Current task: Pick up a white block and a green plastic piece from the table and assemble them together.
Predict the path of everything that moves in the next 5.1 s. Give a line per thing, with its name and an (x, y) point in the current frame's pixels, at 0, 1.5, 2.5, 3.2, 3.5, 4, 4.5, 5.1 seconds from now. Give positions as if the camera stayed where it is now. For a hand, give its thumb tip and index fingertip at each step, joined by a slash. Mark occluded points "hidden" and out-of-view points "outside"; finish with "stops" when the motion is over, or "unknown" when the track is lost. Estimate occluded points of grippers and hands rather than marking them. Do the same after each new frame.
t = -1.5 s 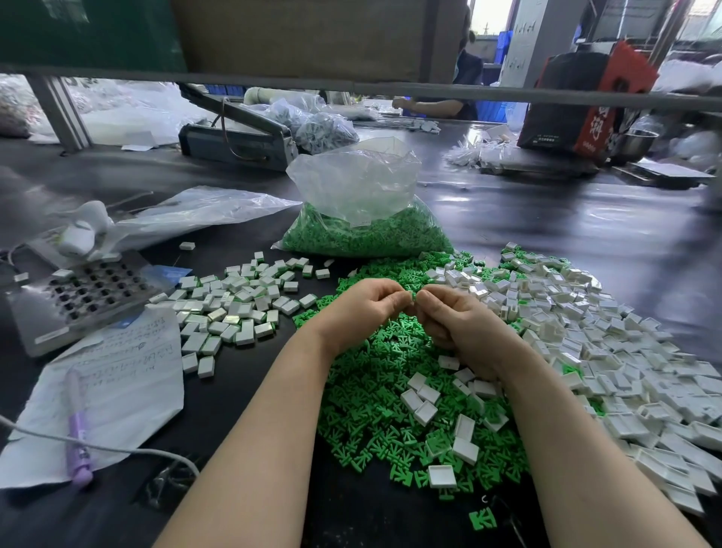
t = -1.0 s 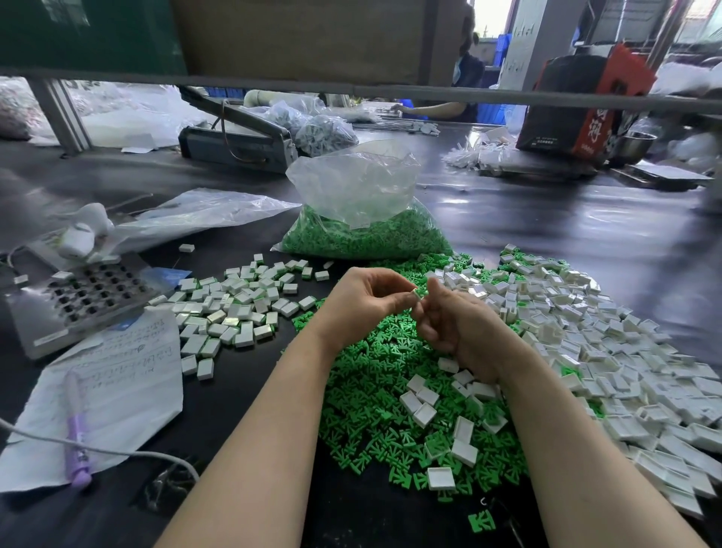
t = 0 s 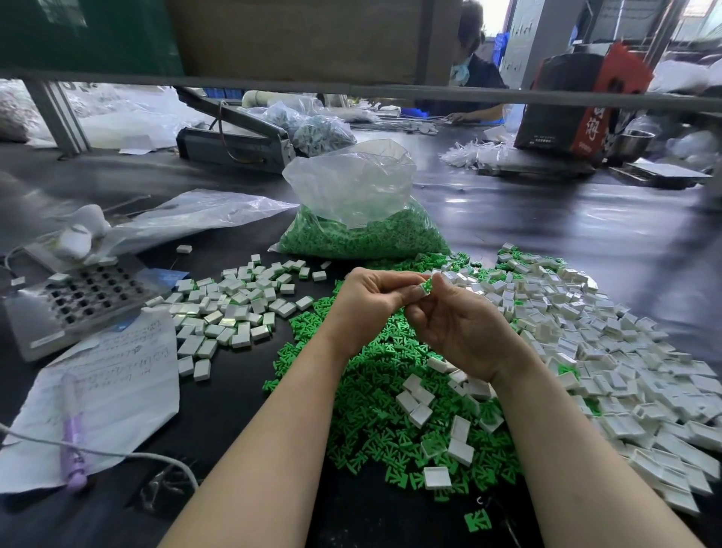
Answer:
left hand: (418, 290)/(428, 272) (417, 286)/(426, 286) (412, 288)/(426, 292) (423, 291)/(429, 295) (417, 288)/(425, 292) (419, 282)/(426, 283) stops

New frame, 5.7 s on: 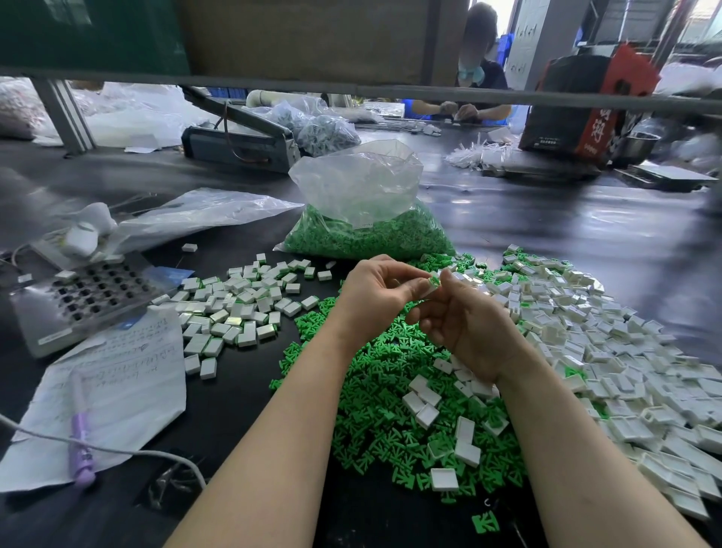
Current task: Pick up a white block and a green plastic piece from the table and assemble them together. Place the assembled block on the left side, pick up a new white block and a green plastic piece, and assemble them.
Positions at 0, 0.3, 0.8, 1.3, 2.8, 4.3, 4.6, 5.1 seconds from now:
white plastic block: hidden hidden hidden hidden hidden (431, 287) (421, 269) (422, 269)
left hand: (427, 281)/(434, 277) (423, 283)/(433, 283) (434, 292)/(440, 287) (431, 287)/(438, 280) (272, 283)/(273, 275) (436, 294)/(430, 285) (430, 275)/(428, 260) (428, 271)/(421, 268)
right hand: (439, 270)/(413, 295) (435, 277)/(409, 289) (428, 284)/(405, 283) (430, 283)/(408, 287) (432, 290)/(424, 287) (450, 274)/(452, 262) (442, 276)/(444, 263) (444, 272)/(445, 261)

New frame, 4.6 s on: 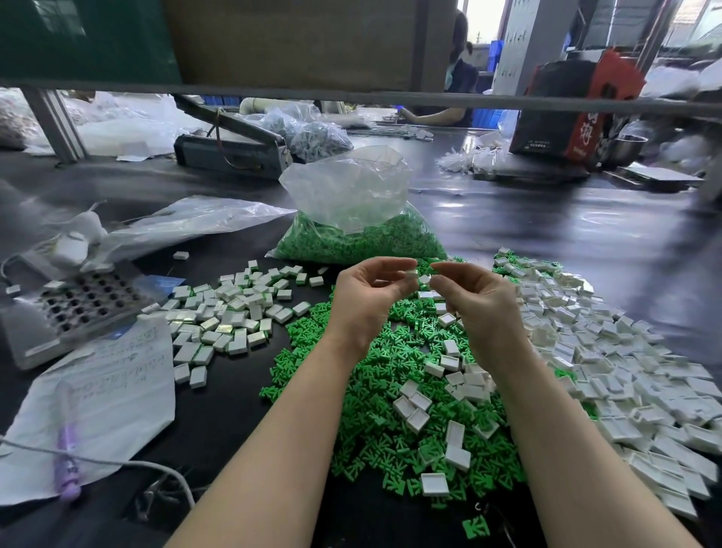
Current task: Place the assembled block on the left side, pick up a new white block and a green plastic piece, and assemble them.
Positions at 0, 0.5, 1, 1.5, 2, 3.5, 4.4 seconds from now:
white plastic block: (410, 273) (411, 273) (409, 276) (406, 281) (407, 299) hidden (418, 285)
green plastic piece: (430, 272) (426, 273) (422, 276) (416, 285) (412, 299) hidden hidden
left hand: (419, 279)/(416, 265) (416, 276)/(409, 272) (416, 279)/(407, 276) (408, 284)/(403, 285) (408, 298)/(408, 315) (412, 304)/(414, 307) (413, 288)/(421, 291)
right hand: (431, 280)/(432, 267) (433, 276)/(433, 266) (426, 279)/(425, 271) (420, 288)/(420, 289) (413, 302)/(415, 317) (408, 306)/(407, 322) (419, 281)/(394, 295)

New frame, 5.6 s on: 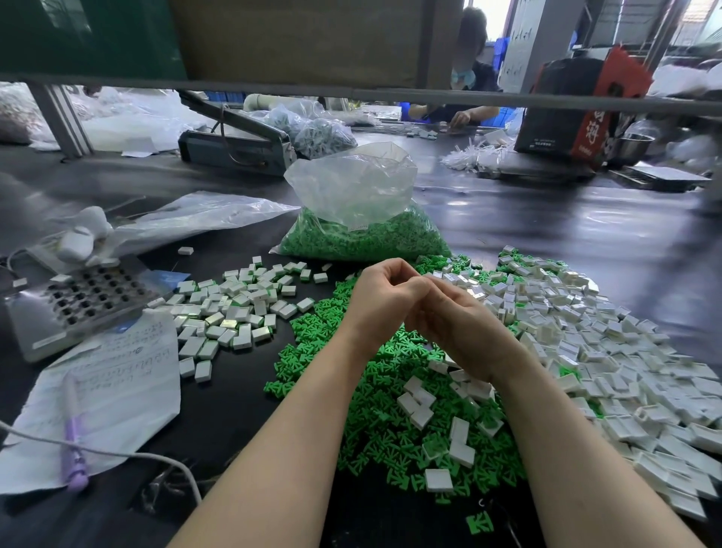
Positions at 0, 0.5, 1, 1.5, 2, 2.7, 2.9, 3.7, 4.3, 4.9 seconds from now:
white plastic block: (423, 397) (423, 397) (423, 397) (423, 397) (423, 397) (423, 397) (427, 398) (437, 369) (440, 354) (425, 296)
left hand: (422, 289)/(422, 292) (424, 287)/(417, 293) (416, 283)/(421, 287) (420, 277)/(429, 275) (336, 278)/(331, 277) (393, 327)/(392, 317) (424, 401)/(429, 372) (441, 359)/(440, 355) (450, 358)/(442, 352) (429, 303)/(429, 298)
right hand: (418, 283)/(396, 289) (415, 282)/(392, 284) (425, 275)/(396, 298) (425, 281)/(405, 290) (433, 284)/(429, 291) (416, 318)/(405, 312) (420, 317)/(413, 312) (442, 291)/(437, 286) (443, 286)/(446, 282) (443, 277)/(445, 269)

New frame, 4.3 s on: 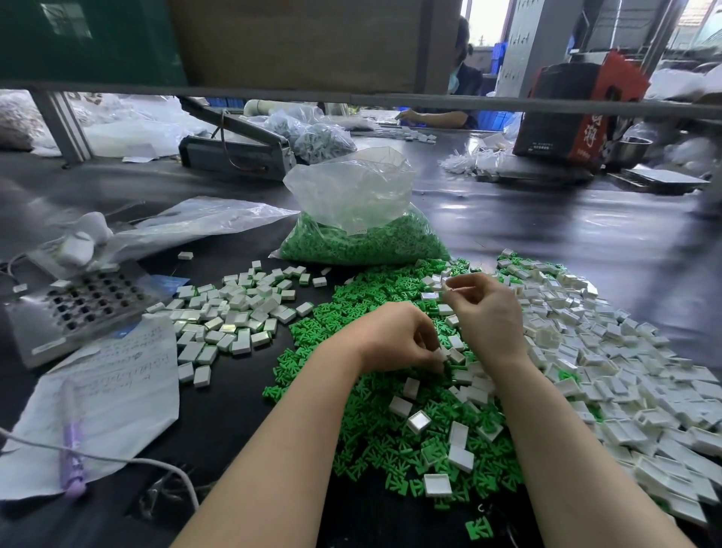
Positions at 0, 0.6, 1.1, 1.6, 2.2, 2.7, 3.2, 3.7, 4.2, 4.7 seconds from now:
white plastic block: (439, 358) (423, 300) (426, 290) (411, 284) (413, 284) (409, 296) (410, 297) (410, 297) (410, 297) hidden
green plastic piece: hidden (438, 275) (431, 277) (423, 279) (420, 283) (415, 293) (413, 306) (412, 311) (418, 299) (413, 297)
left hand: (449, 362)/(441, 356) (427, 307)/(427, 301) (425, 291)/(418, 292) (425, 296)/(414, 284) (413, 289)/(415, 277) (407, 294)/(407, 313) (413, 306)/(408, 322) (411, 310)/(407, 326) (410, 300)/(403, 313) (408, 293)/(403, 317)
right hand: (441, 289)/(445, 286) (441, 281)/(443, 272) (436, 281)/(437, 273) (428, 281)/(430, 275) (420, 285)/(424, 279) (418, 295)/(421, 317) (413, 309)/(424, 330) (409, 315)/(421, 335) (419, 290)/(419, 322) (418, 294)/(422, 309)

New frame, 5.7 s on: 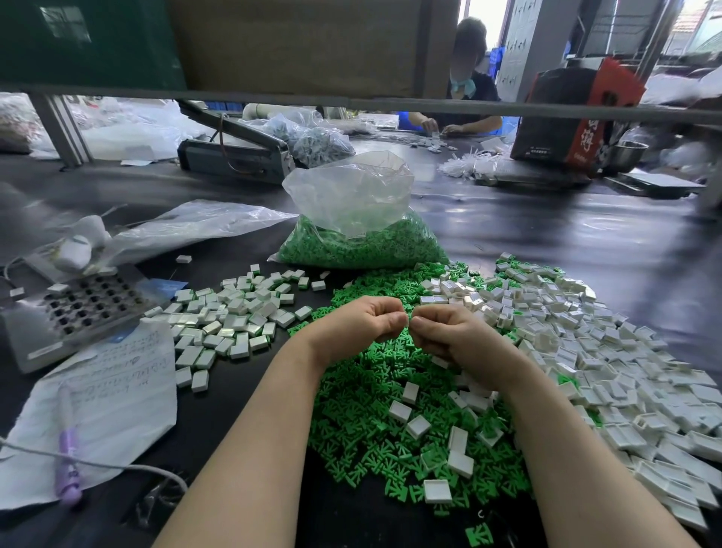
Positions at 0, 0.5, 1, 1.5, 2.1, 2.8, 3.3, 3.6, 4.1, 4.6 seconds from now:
white plastic block: hidden hidden hidden hidden (414, 296) (427, 292) stops
green plastic piece: hidden hidden hidden (410, 307) (418, 296) (432, 289) stops
left hand: (407, 318)/(400, 333) (406, 328)/(402, 342) (404, 323)/(402, 338) (403, 308)/(410, 308) (411, 300)/(416, 291) (423, 292)/(432, 287) stops
right hand: (406, 322)/(417, 342) (402, 333)/(410, 351) (402, 328)/(411, 349) (413, 304)/(412, 334) (422, 299)/(418, 323) (434, 284)/(412, 295) (433, 282)/(414, 294) (434, 276)/(409, 291) (437, 272)/(415, 292) (434, 278)/(414, 291)

